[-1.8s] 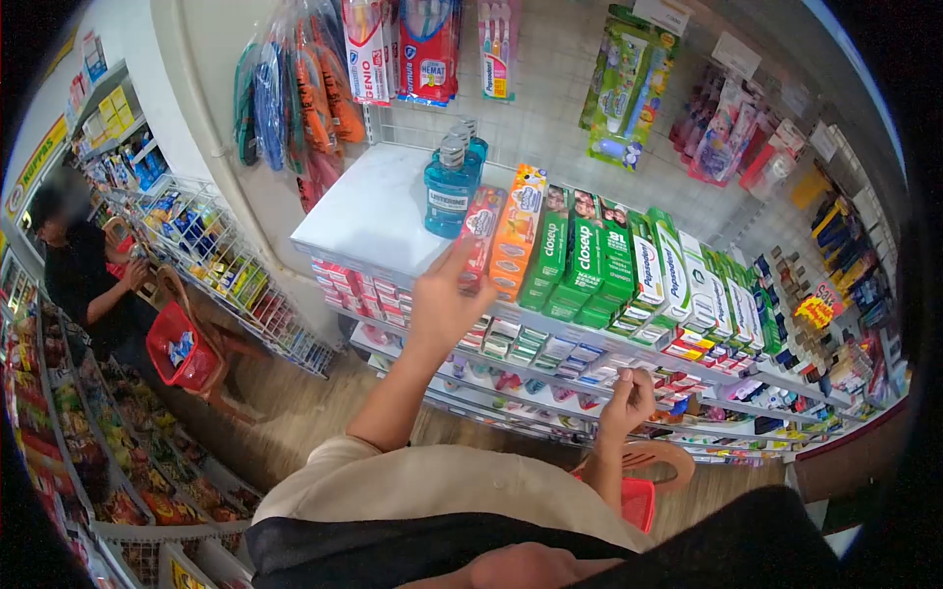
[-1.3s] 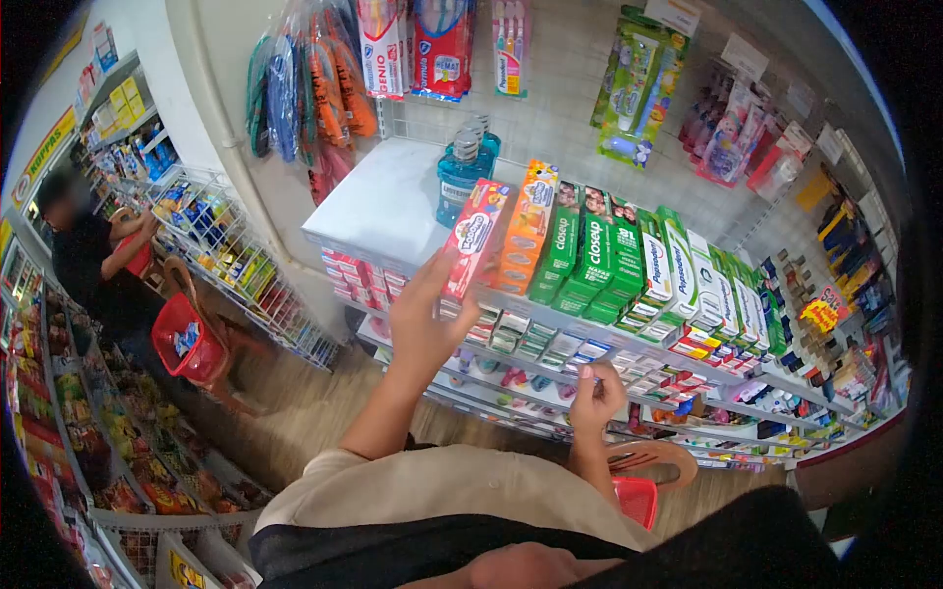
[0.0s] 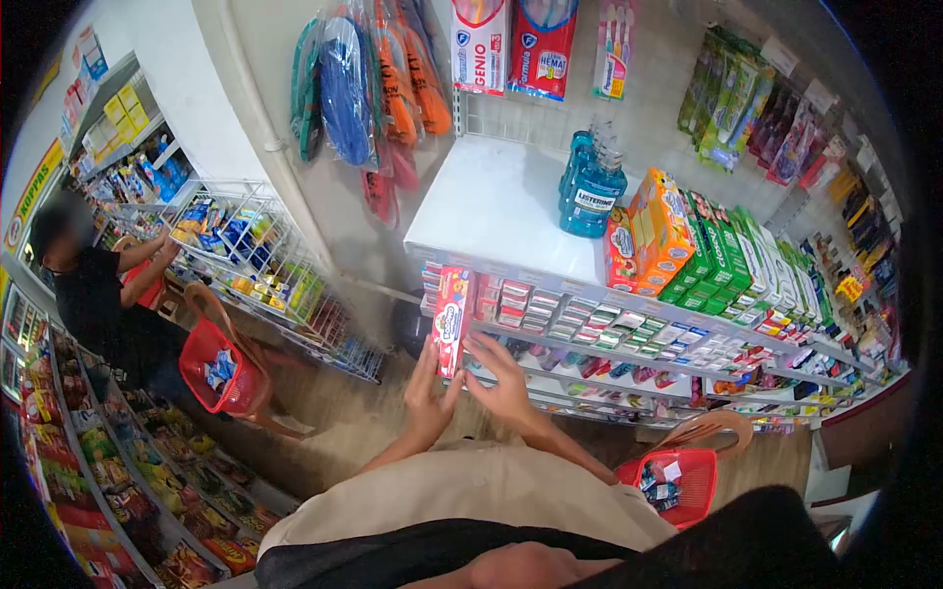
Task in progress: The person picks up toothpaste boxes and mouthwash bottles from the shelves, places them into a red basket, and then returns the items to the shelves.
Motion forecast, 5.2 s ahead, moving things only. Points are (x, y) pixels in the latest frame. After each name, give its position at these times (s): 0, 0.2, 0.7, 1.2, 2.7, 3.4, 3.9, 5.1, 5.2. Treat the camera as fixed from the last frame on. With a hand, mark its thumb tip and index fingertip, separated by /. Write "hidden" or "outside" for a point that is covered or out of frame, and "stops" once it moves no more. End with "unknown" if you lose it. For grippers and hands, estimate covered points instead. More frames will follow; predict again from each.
red toothpaste box: (451, 320) (451, 318) (451, 317) (450, 320) (458, 282) (460, 280) hidden hidden hidden
left hand: (461, 372)/(435, 340) (457, 369)/(434, 336) (461, 367)/(436, 336) (458, 370)/(434, 338) (447, 282)/(437, 274) (448, 277)/(444, 272) (460, 306)/(458, 300) (700, 249)/(683, 204) (700, 245)/(680, 203)
right hand: (467, 372)/(467, 339) (463, 369)/(463, 334) (461, 370)/(465, 332) (459, 380)/(466, 332) (472, 282)/(476, 278) (473, 284)/(476, 277) (501, 333)/(500, 328) (675, 407)/(669, 413) (678, 407)/(672, 413)

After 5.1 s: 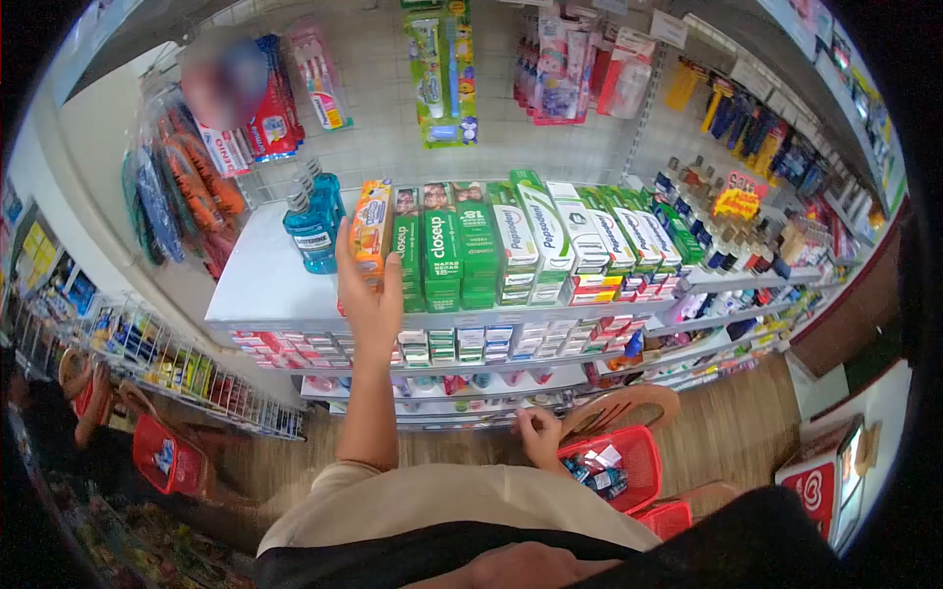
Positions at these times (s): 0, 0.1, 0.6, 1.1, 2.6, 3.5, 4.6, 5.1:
left hand: (390, 251)/(347, 216) (387, 247)/(343, 217) (387, 246)/(355, 222) (374, 256)/(313, 238) (424, 339)/(398, 338) (422, 339)/(398, 339) (390, 328)/(362, 325) (392, 328)/(364, 325)
right hand: (519, 409)/(516, 416) (523, 409)/(520, 416) (530, 401)/(527, 408) (529, 397)/(526, 405) (557, 403)/(555, 407) (548, 404)/(545, 409) stops

